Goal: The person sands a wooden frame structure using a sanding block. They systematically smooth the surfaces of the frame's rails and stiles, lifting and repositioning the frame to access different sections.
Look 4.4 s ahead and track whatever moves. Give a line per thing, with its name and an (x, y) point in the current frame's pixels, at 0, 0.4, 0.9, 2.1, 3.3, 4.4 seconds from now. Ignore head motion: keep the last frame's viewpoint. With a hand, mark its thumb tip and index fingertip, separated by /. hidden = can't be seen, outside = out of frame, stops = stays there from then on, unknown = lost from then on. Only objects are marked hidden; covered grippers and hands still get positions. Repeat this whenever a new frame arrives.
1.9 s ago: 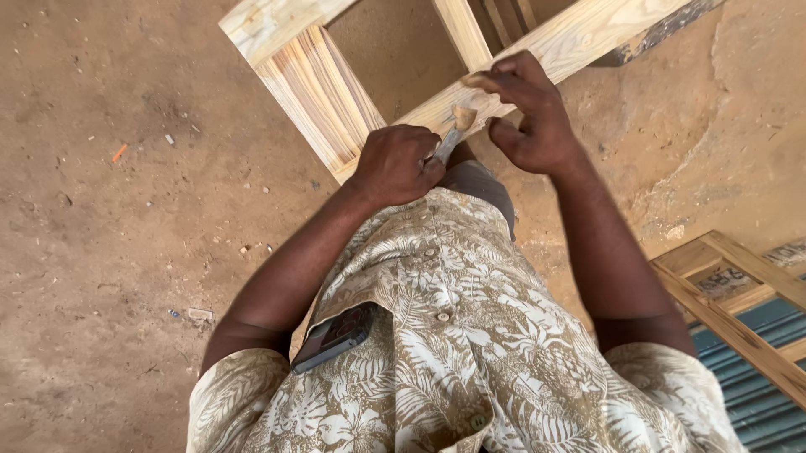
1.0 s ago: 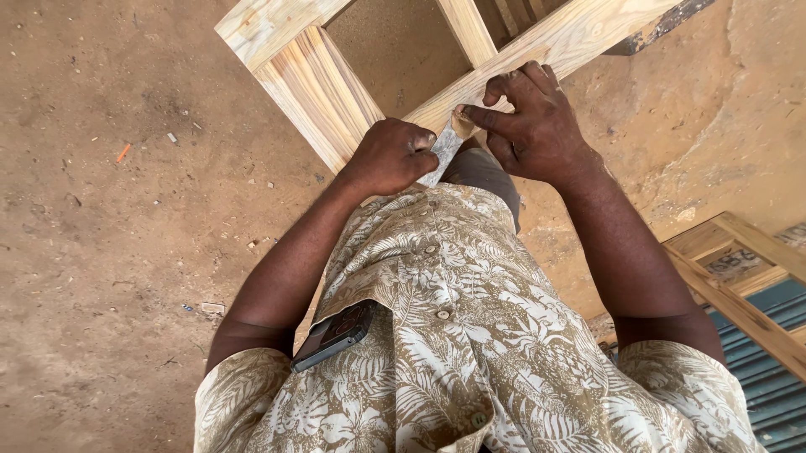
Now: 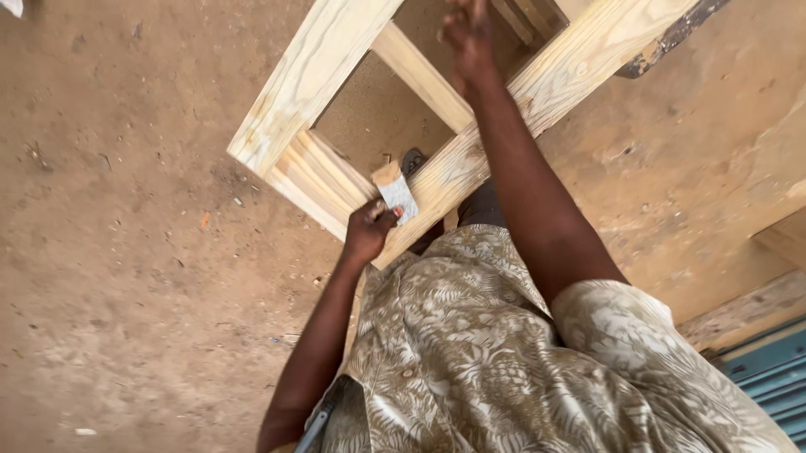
right hand: (446, 20)/outside (424, 13)/outside (429, 7)/outside outside (440, 50)/(425, 30) (444, 71)/(424, 54)

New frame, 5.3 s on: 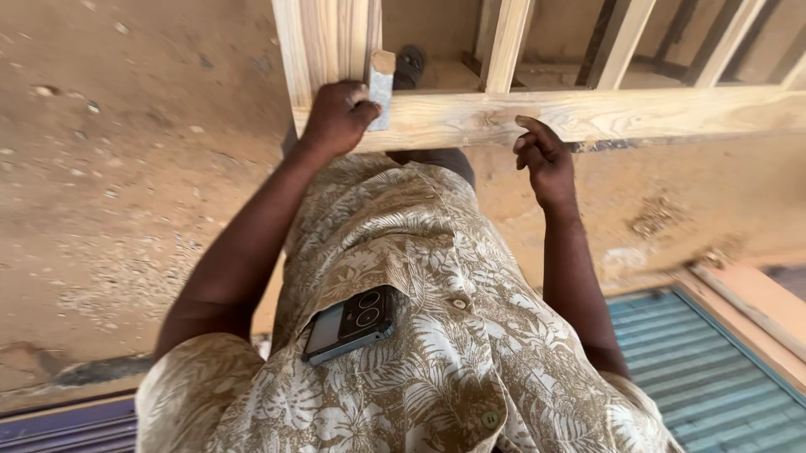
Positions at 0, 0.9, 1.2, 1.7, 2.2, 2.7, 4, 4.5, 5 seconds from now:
small metal scraper blade with tan filler on its tip: (380, 89) (429, 100) (474, 125) (570, 168) (652, 121) hidden hidden hidden hidden
left hand: (377, 108)/(373, 106) (420, 120)/(417, 119) (462, 138)/(466, 136) (545, 180)/(543, 169) (492, 168)/(484, 165) (461, 135)/(459, 124) (465, 138)/(466, 128) (465, 133)/(469, 124) (462, 137)/(462, 131)
right hand: (523, 146)/(519, 119) (509, 170)/(513, 152) (512, 183)/(517, 158) (555, 187)/(565, 157) (647, 125)/(651, 95) outside outside outside outside

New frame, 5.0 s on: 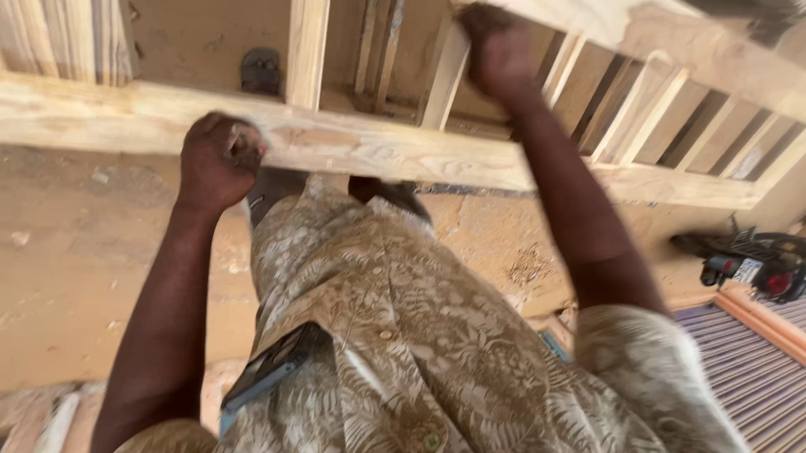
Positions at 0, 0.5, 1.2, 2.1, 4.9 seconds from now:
left hand: (254, 149)/(251, 142) (255, 150)/(253, 144) (257, 145)/(254, 135) (253, 142)/(255, 134) (378, 161)/(362, 120)
right hand: (479, 22)/(469, 20) (528, 14)/(505, 18) (456, 148)/(440, 125) (449, 160)/(431, 135) (568, 55)/(549, 40)

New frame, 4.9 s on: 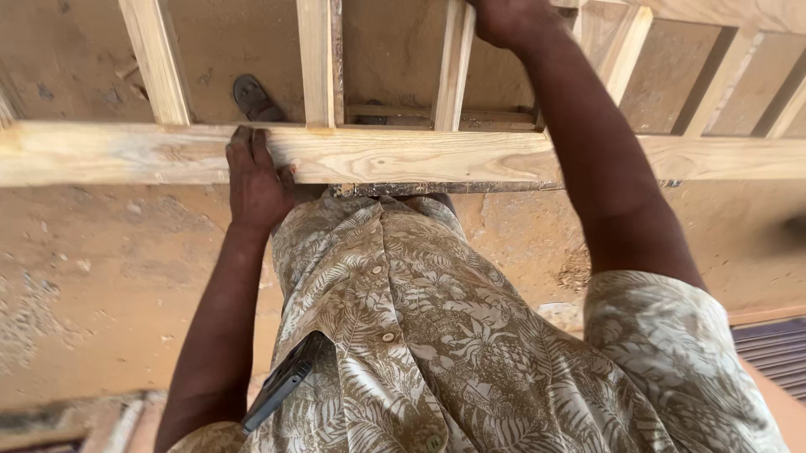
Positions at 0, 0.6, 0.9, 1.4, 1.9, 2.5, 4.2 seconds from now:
small metal scraper blade with tan filler on its tip: hidden (432, 70) (386, 104) (316, 101) (304, 97) (262, 75) hidden
left hand: (290, 166)/(258, 125) (387, 147)/(385, 133) (389, 127)/(383, 131) (312, 120)/(313, 118) (301, 114)/(301, 117) (261, 92)/(256, 97) (278, 100)/(318, 56)
right hand: (504, 19)/(480, 6) (459, 80)/(446, 52) (415, 109)/(420, 77) (352, 118)/(361, 70) (338, 119)/(340, 71) (363, 54)/(409, 32) (375, 1)/outside

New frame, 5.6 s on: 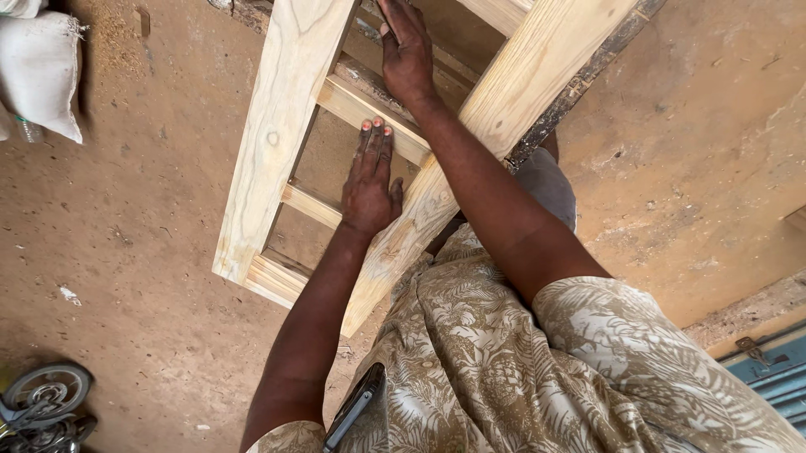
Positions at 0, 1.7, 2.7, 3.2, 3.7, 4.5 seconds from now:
small metal scraper blade with tan filler on its tip: hidden hidden hidden hidden (362, 52) (705, 76)
left hand: (396, 179)/(385, 127) (399, 177)/(384, 124) (397, 175)/(383, 123) (397, 175)/(382, 123) (398, 173)/(382, 121) (413, 138)/(394, 120)

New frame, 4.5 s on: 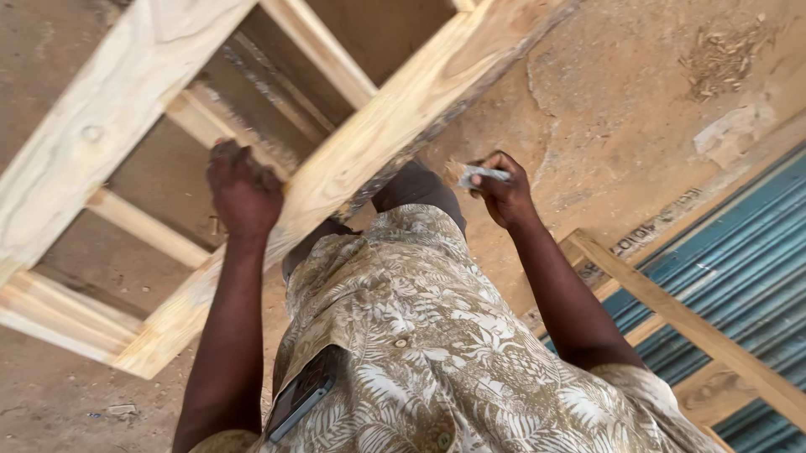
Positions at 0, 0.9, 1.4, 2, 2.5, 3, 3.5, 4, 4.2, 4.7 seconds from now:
small metal scraper blade with tan filler on its tip: (475, 175) (559, 149) (607, 182) (639, 148) (665, 128) (652, 126) outside outside outside outside
left hand: (266, 171)/(249, 150) (370, 169)/(353, 154) (413, 174)/(397, 158) (433, 129)/(421, 116) (480, 67)/(470, 39) (477, 28)/(465, 3) outside outside outside outside
right hand: (475, 177)/(485, 171) (562, 154)/(556, 146) (609, 186)/(604, 176) (641, 152)/(636, 141) (669, 127)/(665, 118) (662, 118)/(658, 116) outside outside outside outside

